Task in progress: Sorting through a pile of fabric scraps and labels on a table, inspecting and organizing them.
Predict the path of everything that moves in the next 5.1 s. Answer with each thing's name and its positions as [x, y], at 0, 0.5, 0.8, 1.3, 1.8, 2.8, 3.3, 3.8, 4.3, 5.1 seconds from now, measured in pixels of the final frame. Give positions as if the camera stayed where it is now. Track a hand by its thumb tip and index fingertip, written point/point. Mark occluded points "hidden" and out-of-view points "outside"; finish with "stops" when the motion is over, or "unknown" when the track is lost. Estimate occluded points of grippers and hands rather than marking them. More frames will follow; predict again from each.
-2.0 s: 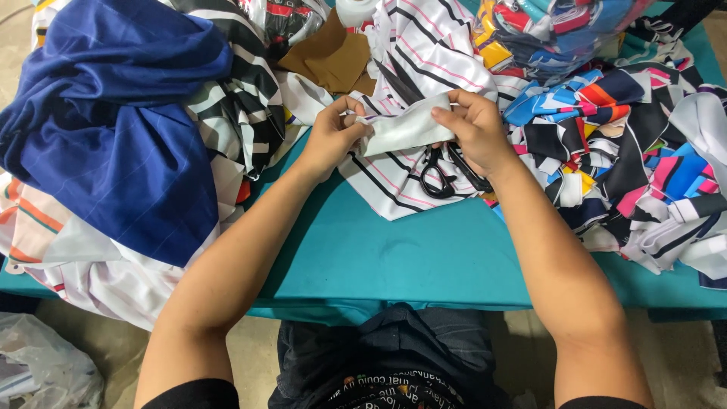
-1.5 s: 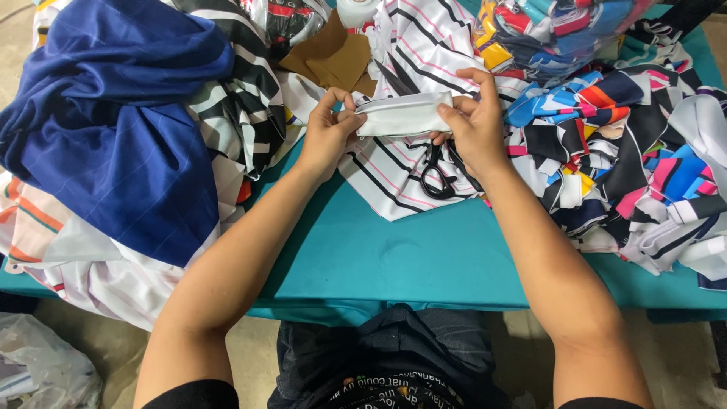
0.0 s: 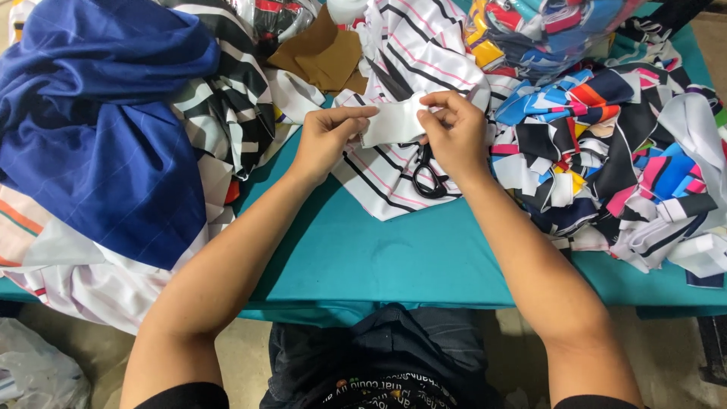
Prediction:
white fabric strip with purple patch: [394, 123] [379, 132] [379, 134] [374, 138] [375, 143] [379, 147] [377, 153] [387, 147] [395, 144] [395, 141]
left hand: [363, 122]/[375, 106] [367, 131]/[370, 102] [365, 133]/[367, 103] [361, 134]/[371, 105] [364, 134]/[372, 106] [382, 145]/[395, 121] [387, 148]/[399, 126] [391, 149]/[403, 137] [390, 150]/[398, 130] [382, 145]/[390, 131]
right hand: [423, 112]/[422, 102] [385, 139]/[394, 115] [393, 133]/[402, 114] [377, 144]/[385, 123] [385, 142]/[391, 125] [424, 173]/[431, 156] [459, 120]/[435, 90] [396, 159]/[393, 129] [406, 145]/[395, 139] [412, 145]/[399, 141]

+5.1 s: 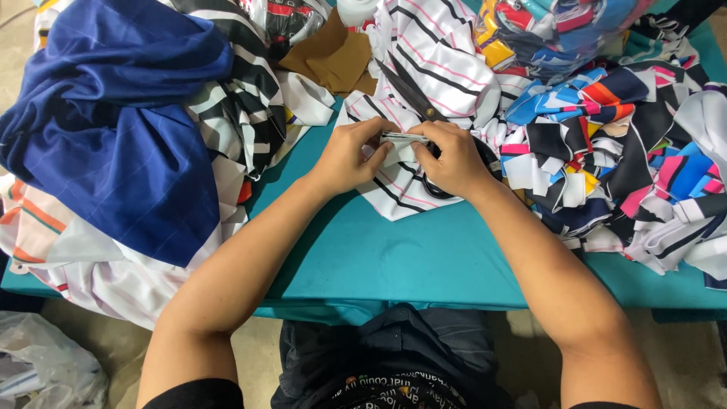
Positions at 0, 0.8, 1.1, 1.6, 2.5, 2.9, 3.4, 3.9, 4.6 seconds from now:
white fabric strip with purple patch: [402, 141] [402, 152] [404, 160] [425, 121] [400, 134] [403, 140] stops
left hand: [390, 144]/[397, 130] [409, 158]/[413, 140] [396, 158]/[400, 158] [387, 122]/[386, 130] [389, 133]/[396, 128] [395, 142]/[401, 127] stops
right hand: [420, 144]/[407, 141] [416, 146]/[409, 140] [413, 134]/[417, 121] [427, 123]/[430, 124] [409, 137]/[408, 136] [412, 139]/[409, 130] [414, 143]/[411, 130] [415, 143]/[405, 137] [405, 155]/[401, 136]

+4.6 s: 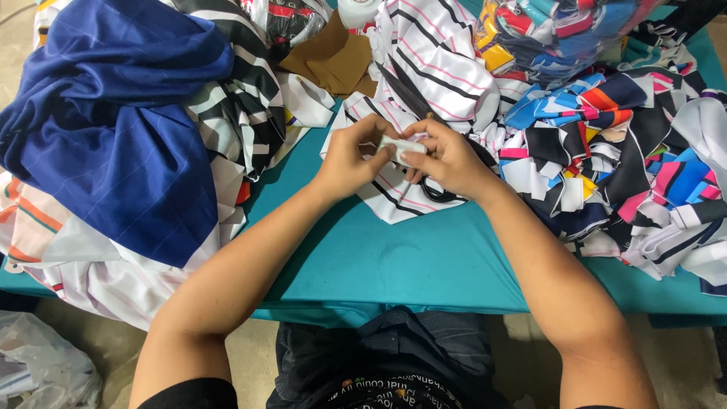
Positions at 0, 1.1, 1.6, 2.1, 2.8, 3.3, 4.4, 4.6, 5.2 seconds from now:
white fabric strip with purple patch: [403, 148] [406, 141] [401, 147] [409, 140] [398, 147] [414, 133] [455, 96] [522, 70] hidden
left hand: [397, 147]/[400, 134] [401, 145]/[398, 159] [407, 151]/[401, 176] [401, 152]/[400, 142] [398, 147]/[396, 149] [415, 136]/[408, 148] [420, 97]/[423, 112] [431, 119]/[431, 131] [431, 130]/[422, 144]
right hand: [404, 158]/[400, 139] [411, 138]/[406, 137] [410, 147]/[401, 146] [418, 136]/[412, 133] [402, 154]/[401, 144] [420, 139]/[423, 133] [453, 113]/[466, 104] [512, 95]/[519, 99] [602, 44]/[598, 43]

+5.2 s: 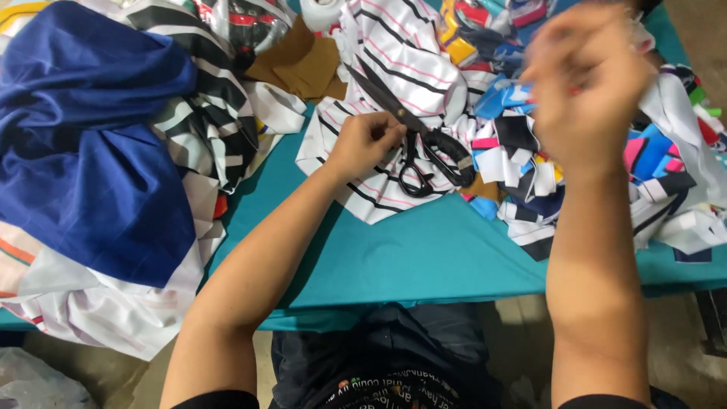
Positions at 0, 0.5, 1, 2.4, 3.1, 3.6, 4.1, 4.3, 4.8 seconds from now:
beige and white fabric strip: hidden hidden hidden hidden hidden hidden [580, 123] [576, 117] [576, 105]
yellow scrap with purple stripes: [557, 169] [557, 169] hidden [571, 181] [577, 192] [549, 197] stops
bunch of black, white and red fabric scraps: [513, 132] [513, 132] [528, 133] [474, 117] stops
left hand: [403, 128]/[395, 142] [411, 134]/[406, 142] [516, 139]/[514, 118] [525, 158]/[542, 149] [583, 168]/[592, 164] [580, 163]/[576, 146] [597, 129]/[591, 113] [569, 122]/[582, 89] [543, 97]/[524, 112]
right hand: [545, 36]/[543, 35] [536, 171]/[559, 137] [519, 188]/[535, 160] [603, 181]/[592, 167] [581, 178]/[584, 172] [674, 239]/[669, 198] [573, 211]/[632, 169] stops

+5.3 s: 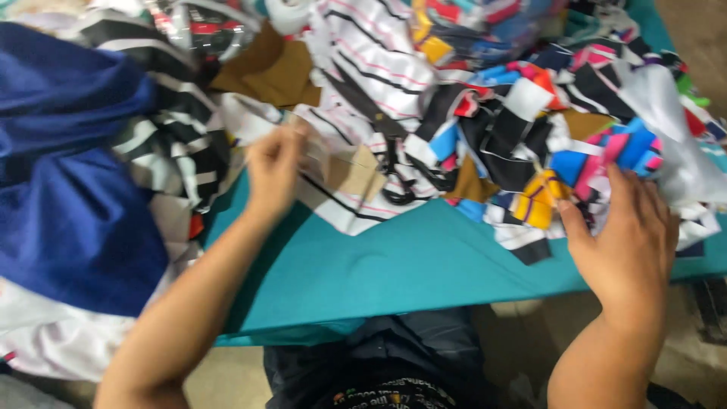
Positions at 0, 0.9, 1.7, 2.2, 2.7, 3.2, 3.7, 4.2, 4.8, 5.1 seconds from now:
beige and white fabric strip: [341, 168] [347, 164] [346, 161] [363, 183] [372, 188] [360, 184] [354, 181] [341, 176] [352, 189] [352, 178]
left hand: [295, 132]/[309, 141] [325, 151]/[324, 172] [291, 134]/[295, 142] [349, 173]/[351, 177] [361, 182]/[365, 162] [351, 172]/[356, 173] [344, 166]/[349, 162] [326, 145]/[326, 144] [337, 176]/[352, 186] [348, 173]/[359, 154]
right hand: [567, 206]/[610, 165] [352, 175]/[361, 177] [371, 164]/[369, 164] [362, 174]/[360, 174] [363, 175]/[360, 172] [364, 165]/[361, 165] [367, 159]/[363, 159] [372, 147]/[369, 147] [372, 163]/[368, 153] [373, 167]/[360, 155]

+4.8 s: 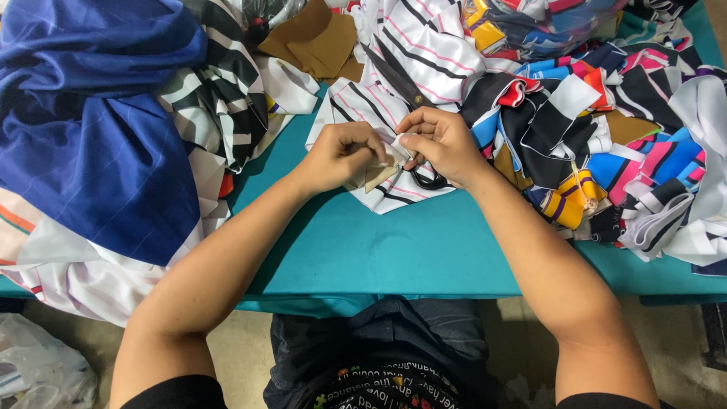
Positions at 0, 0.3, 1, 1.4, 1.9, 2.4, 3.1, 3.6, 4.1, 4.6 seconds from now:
beige and white fabric strip: [383, 165] [384, 154] [373, 152] [362, 145] [362, 143] [362, 151] [383, 150] [380, 144] [383, 155] [384, 156]
left hand: [370, 150]/[386, 161] [382, 147]/[395, 128] [368, 135]/[372, 132] [343, 122]/[348, 118] [343, 124]/[347, 120] [340, 113]/[355, 108] [374, 151]/[382, 146] [376, 148]/[381, 142] [385, 162]/[388, 172] [389, 151]/[383, 175]
right hand: [404, 140]/[400, 130] [405, 144]/[393, 131] [399, 144]/[396, 130] [400, 141]/[395, 131] [403, 128]/[400, 124] [439, 103]/[435, 104] [407, 125]/[407, 123] [399, 129]/[398, 126] [400, 133]/[398, 131] [393, 141]/[389, 141]

